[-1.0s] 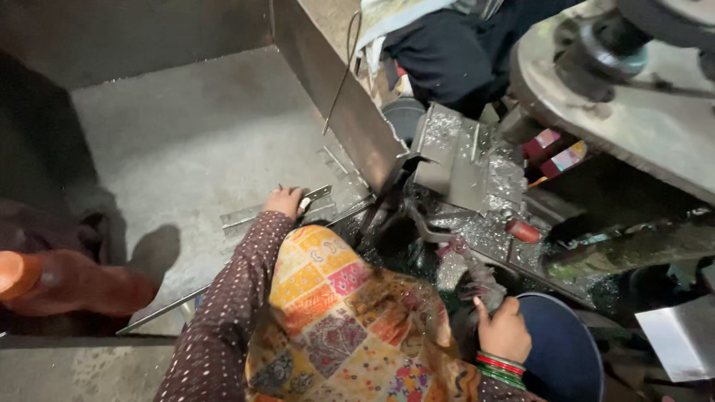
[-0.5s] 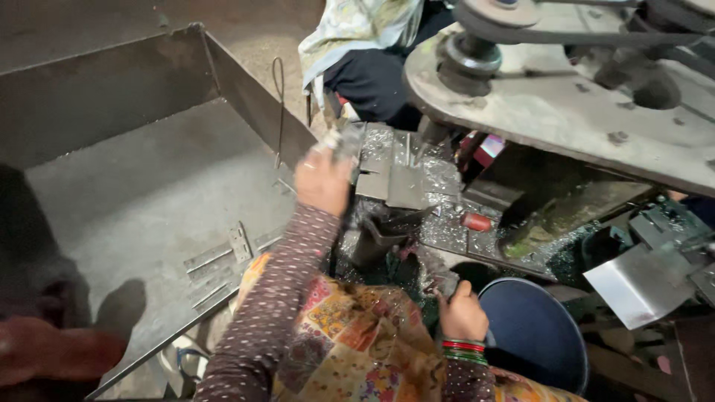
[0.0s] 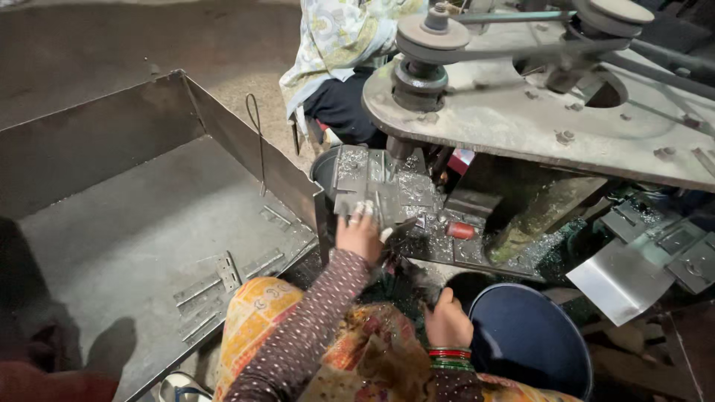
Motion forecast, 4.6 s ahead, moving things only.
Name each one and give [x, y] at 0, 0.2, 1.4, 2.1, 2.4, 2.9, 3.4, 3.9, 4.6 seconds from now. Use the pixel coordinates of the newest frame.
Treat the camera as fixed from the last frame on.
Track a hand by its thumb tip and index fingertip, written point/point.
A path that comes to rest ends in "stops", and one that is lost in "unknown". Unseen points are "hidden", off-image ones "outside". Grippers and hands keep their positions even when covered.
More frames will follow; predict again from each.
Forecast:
flat metal hinge: [370, 208] [378, 179] [379, 166] [385, 156] [381, 164] [383, 155] [378, 172] [380, 167] [379, 165]
left hand: [376, 237]/[373, 216] [387, 220]/[382, 208] [386, 206]/[380, 195] [388, 206]/[385, 194] [386, 210]/[384, 202] [390, 209]/[389, 195] [385, 200]/[381, 196] [389, 201]/[385, 193] [384, 189]/[382, 185]
right hand: [421, 300]/[445, 298] [422, 301]/[446, 299] [420, 327]/[446, 305] [424, 324]/[451, 305] [428, 305]/[451, 288] [424, 320]/[449, 301] [419, 323]/[448, 300] [417, 334]/[447, 310] [421, 324]/[450, 298]

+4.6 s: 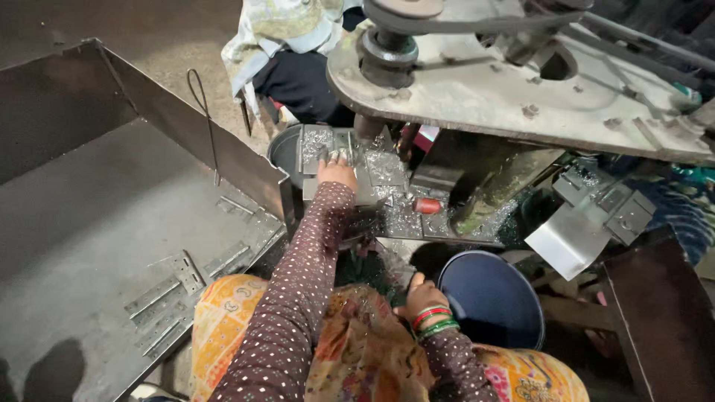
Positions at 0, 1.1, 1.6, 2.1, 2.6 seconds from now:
flat metal hinge: [343, 148] [345, 200] [333, 182] [344, 176] [341, 172]
left hand: [350, 174]/[347, 169] [352, 217]/[352, 205] [343, 206]/[343, 190] [351, 196]/[344, 184] [348, 192]/[344, 181]
right hand: [396, 307]/[423, 278] [399, 286]/[416, 277] [394, 283]/[414, 270] [396, 285]/[417, 275] [393, 311]/[416, 281]

